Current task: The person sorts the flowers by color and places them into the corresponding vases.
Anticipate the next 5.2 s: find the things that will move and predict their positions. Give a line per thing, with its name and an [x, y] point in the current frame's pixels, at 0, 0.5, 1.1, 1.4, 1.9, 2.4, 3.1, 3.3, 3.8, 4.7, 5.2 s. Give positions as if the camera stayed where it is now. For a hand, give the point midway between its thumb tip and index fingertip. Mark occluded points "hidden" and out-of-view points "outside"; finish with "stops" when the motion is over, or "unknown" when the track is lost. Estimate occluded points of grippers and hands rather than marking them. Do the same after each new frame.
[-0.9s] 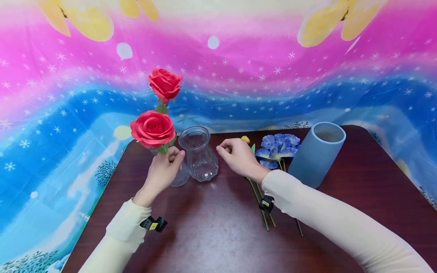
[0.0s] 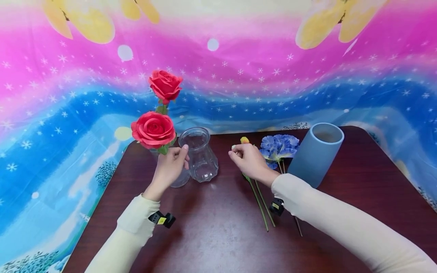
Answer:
white tulip: [251, 183] [251, 183] [251, 183] [249, 181] [249, 181] [249, 179] [248, 165] [248, 163] [248, 156] [256, 141] [257, 135]
right hand: [232, 156] [247, 165] [253, 185] [254, 187] [254, 187] [256, 184] [255, 172] [255, 170] [253, 167] [253, 148] [252, 142]

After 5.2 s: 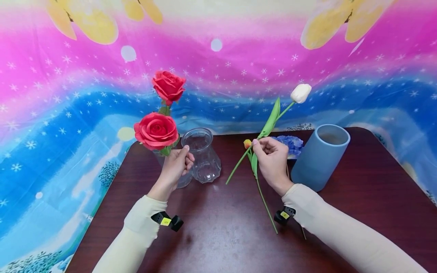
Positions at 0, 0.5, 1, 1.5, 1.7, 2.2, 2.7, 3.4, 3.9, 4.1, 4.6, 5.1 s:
white tulip: [261, 136] [263, 130] [261, 123] [257, 115] [254, 112] [243, 108] [227, 114] [208, 122] [202, 128] [201, 129] [200, 135] [199, 136]
right hand: [256, 143] [255, 135] [253, 128] [248, 119] [245, 118] [234, 114] [221, 119] [205, 129] [198, 137] [198, 138] [198, 138] [202, 133]

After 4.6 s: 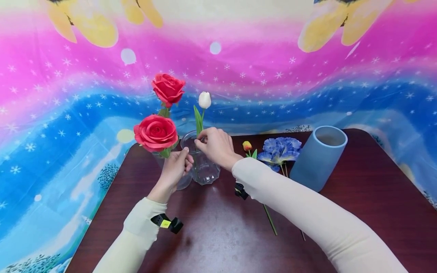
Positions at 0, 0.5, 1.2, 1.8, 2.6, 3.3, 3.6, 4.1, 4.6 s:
yellow-orange tulip: [264, 206] [264, 206] [264, 206] [264, 206] [264, 206] [264, 206] [264, 206] [264, 206] [257, 187]
right hand: [197, 140] [202, 135] [211, 141] [226, 147] [244, 165] [258, 181] [261, 186] [262, 192] [263, 194]

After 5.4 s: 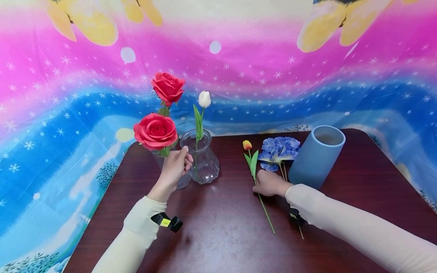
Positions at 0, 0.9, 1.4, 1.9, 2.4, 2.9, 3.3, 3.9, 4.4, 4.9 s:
yellow-orange tulip: [256, 185] [252, 182] [249, 179] [247, 175] [248, 167] [251, 155] [253, 146] [259, 136] [258, 129] [254, 122]
right hand: [262, 189] [258, 183] [257, 183] [252, 183] [250, 176] [251, 166] [249, 158] [252, 147] [249, 139] [245, 131]

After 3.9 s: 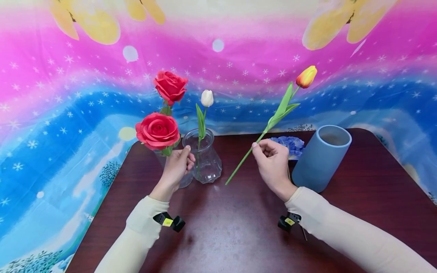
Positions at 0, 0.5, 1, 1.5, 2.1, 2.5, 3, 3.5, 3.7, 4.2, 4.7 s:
yellow-orange tulip: [262, 136] [262, 128] [258, 122] [253, 112] [236, 108] [224, 114] [212, 123] [204, 132] [203, 132] [201, 135] [203, 140]
right hand: [255, 147] [252, 139] [248, 131] [241, 122] [226, 118] [217, 123] [208, 130] [204, 138] [203, 140] [202, 144] [202, 145]

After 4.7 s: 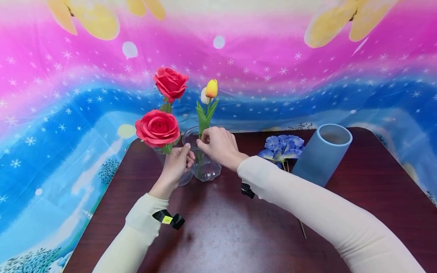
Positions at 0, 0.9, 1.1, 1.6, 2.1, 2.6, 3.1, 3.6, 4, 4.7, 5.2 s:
left hand: [193, 151] [193, 152] [193, 152] [193, 152] [193, 152] [194, 153] [198, 155] [207, 158] [218, 156] [226, 153] [230, 156]
right hand: [202, 143] [205, 143] [207, 145] [214, 148] [219, 149] [229, 146] [236, 145] [247, 138] [257, 134] [284, 120] [309, 116]

